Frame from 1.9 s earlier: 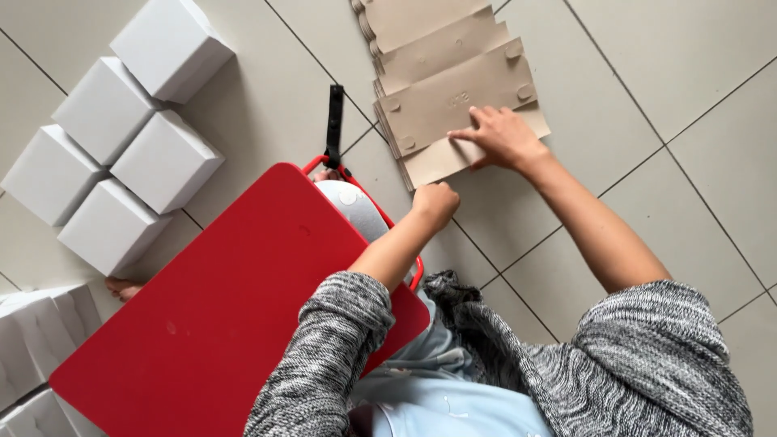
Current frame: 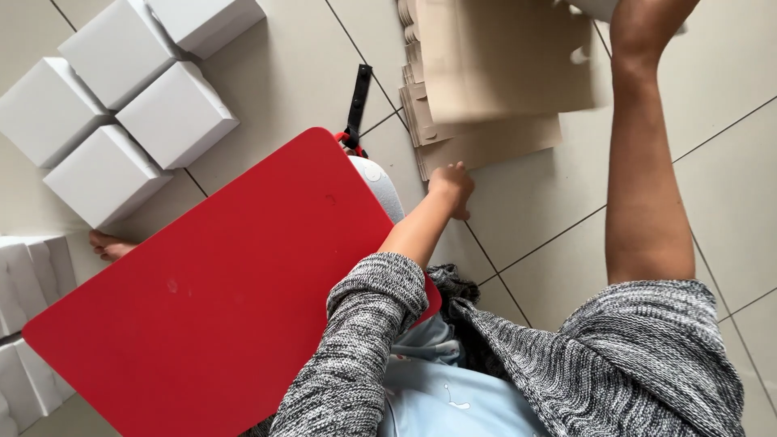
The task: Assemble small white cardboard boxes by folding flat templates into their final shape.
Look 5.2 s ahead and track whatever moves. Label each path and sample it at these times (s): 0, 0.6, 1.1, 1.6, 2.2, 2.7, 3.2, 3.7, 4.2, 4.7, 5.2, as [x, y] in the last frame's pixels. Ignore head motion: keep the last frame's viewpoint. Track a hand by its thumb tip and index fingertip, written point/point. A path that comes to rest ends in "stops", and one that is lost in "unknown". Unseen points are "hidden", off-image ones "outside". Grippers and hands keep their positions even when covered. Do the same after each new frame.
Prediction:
white cardboard box folded from a flat template: [516, 42] [548, 47] [567, 42] [468, 116] [226, 296] [160, 361] [200, 324] [199, 365] [215, 321] [222, 318] [229, 322]
flat brown cardboard box template: hidden [477, 87] [485, 102] [481, 100] [499, 75] stops
left hand: [465, 215]/[462, 199] [467, 144]/[507, 126] [496, 167]/[513, 153] [463, 171]/[463, 168] outside/[93, 173] [142, 365]/[58, 364] [283, 408]/[249, 367] [198, 429]/[173, 421] [235, 341]/[202, 313] [208, 349]/[168, 326] [222, 329]/[183, 297]
right hand: outside [582, 17]/[588, 37] outside unknown

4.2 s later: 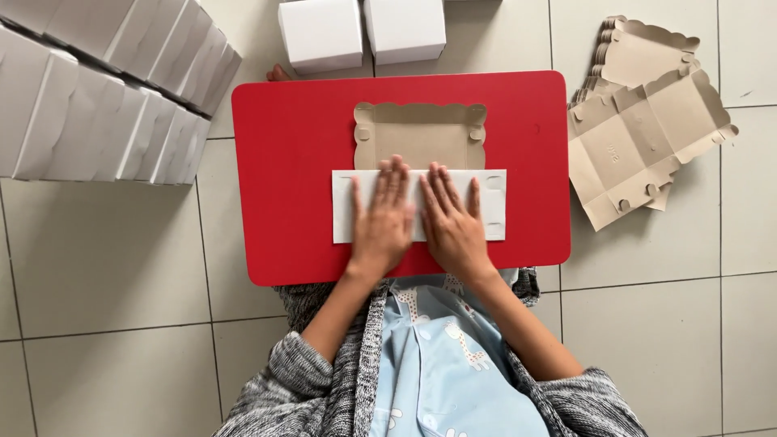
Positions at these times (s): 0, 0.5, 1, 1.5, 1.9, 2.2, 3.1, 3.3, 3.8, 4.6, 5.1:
white cardboard box folded from a flat template: [419, 176] [421, 179] [421, 186] [421, 183] [431, 183] [439, 140] [400, 159] [397, 159] [397, 158] [394, 157] [435, 150]
left hand: [407, 207]/[404, 168] [383, 200]/[372, 162] [400, 192]/[411, 143] [404, 176]/[395, 131] [398, 124]/[392, 120] [400, 106]/[396, 103] [453, 198]/[460, 188] [455, 205]/[461, 197] [454, 215]/[454, 199] [454, 215]/[453, 205] [381, 211]/[381, 220]
right hand: [428, 210]/[423, 177] [404, 146]/[429, 95] [416, 170]/[422, 137] [428, 161]/[436, 130] [481, 149]/[510, 103] [508, 145]/[517, 151] [480, 202]/[485, 218] [477, 201]/[480, 220] [470, 205]/[469, 228] [451, 205]/[479, 208] [548, 101]/[537, 97]

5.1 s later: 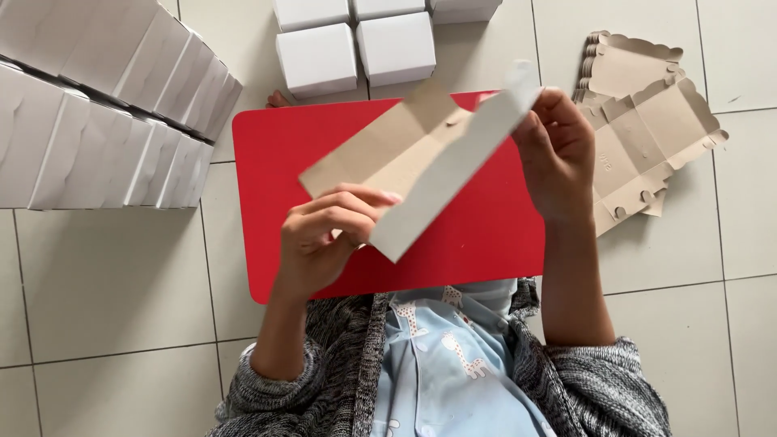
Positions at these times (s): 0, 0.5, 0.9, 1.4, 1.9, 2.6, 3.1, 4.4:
white cardboard box folded from a flat template: [419, 168] [404, 167] [402, 169] [398, 182] [388, 187] [372, 166] [372, 155] [360, 172]
left hand: [369, 227]/[370, 236] [427, 229]/[435, 183] [433, 255]/[429, 204] [426, 265]/[445, 221] [383, 254]/[425, 224] [430, 231]/[413, 193] [393, 219]/[403, 194] [397, 222]/[401, 226]
right hand: [525, 116]/[514, 113] [466, 193]/[471, 182] [458, 205]/[468, 212] [446, 221]/[451, 226] [446, 253]/[450, 210] [475, 160]/[496, 140] [478, 129]/[484, 143] [423, 226]/[432, 232]

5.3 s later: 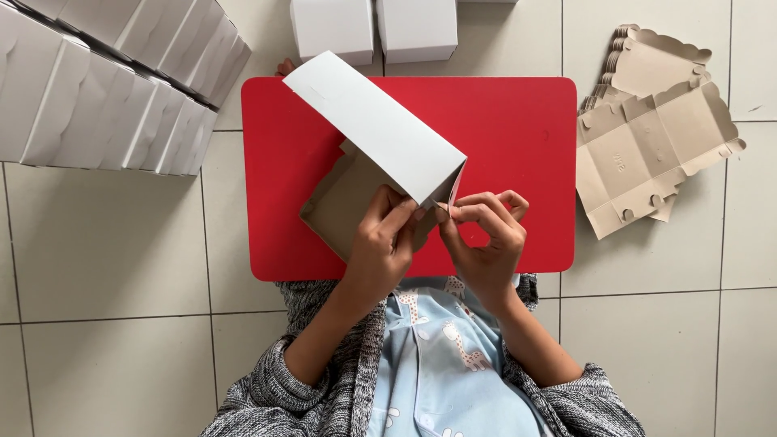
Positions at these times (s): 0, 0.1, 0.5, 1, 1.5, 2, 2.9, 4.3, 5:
white cardboard box folded from a flat template: [379, 158] [381, 158] [371, 157] [379, 155] [367, 165] [355, 166] [323, 142] [428, 188] [414, 192]
left hand: [420, 211]/[425, 213] [423, 214]/[429, 213] [423, 220]/[425, 206] [428, 222]/[421, 187] [434, 203]/[416, 182] [416, 205]/[420, 196] [415, 204]/[409, 187] [449, 213]/[448, 214] [414, 179]/[422, 179]
right hand: [437, 206]/[446, 219] [437, 207]/[445, 220] [435, 209]/[435, 208] [444, 201]/[452, 199] [444, 195]/[444, 195] [442, 202]/[444, 200] [466, 190]/[467, 174] [491, 192]/[507, 158] [471, 204]/[458, 170]

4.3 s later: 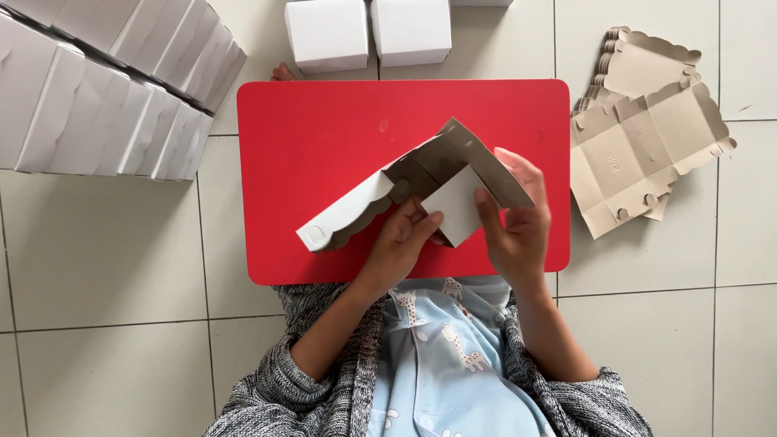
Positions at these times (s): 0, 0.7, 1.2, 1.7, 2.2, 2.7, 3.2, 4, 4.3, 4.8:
white cardboard box folded from a flat template: [425, 188] [411, 192] [405, 196] [401, 195] [402, 195] [400, 193] [406, 194] [415, 187] [415, 179] [411, 175]
left hand: [445, 213]/[445, 215] [411, 180]/[419, 180] [422, 191]/[431, 181] [422, 185]/[431, 181] [424, 187]/[430, 183] [417, 199]/[430, 194] [456, 234]/[451, 205] [446, 208]/[442, 198] [443, 206]/[436, 181] [432, 202]/[424, 174]
right hand: [487, 192]/[503, 158] [467, 204]/[455, 170] [430, 198]/[438, 181] [441, 189]/[440, 186] [440, 189]/[437, 185] [429, 191]/[426, 171] [433, 194]/[426, 177] [460, 207]/[473, 208] [455, 196]/[469, 209] [445, 220]/[445, 203]

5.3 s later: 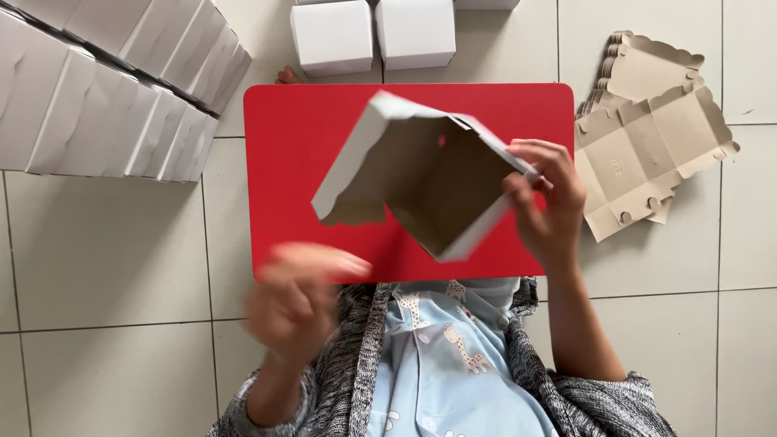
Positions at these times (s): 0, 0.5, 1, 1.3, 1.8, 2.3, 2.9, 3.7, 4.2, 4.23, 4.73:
white cardboard box folded from a flat template: [425, 170] [455, 242] [445, 219] [445, 209] [451, 180] [525, 31] [491, 26] [480, 34] stops
left hand: [316, 276]/[330, 275] [406, 240]/[426, 229] [415, 215]/[413, 163] [422, 215]/[402, 160] [471, 233]/[475, 146] [487, 69]/outside [457, 65]/[480, 6] [439, 80]/[461, 35] [448, 61]/[463, 29] [450, 60]/[467, 28] [474, 36]/[491, 19]
right hand: [510, 178]/[510, 155] [470, 188]/[475, 165] [454, 296]/[444, 227] [452, 280]/[447, 211] [490, 185]/[511, 136] [575, 55]/[578, 34] [534, 34]/[520, 32] [520, 39]/[523, 32] [501, 1]/outside outside [587, 42]/[614, 15]

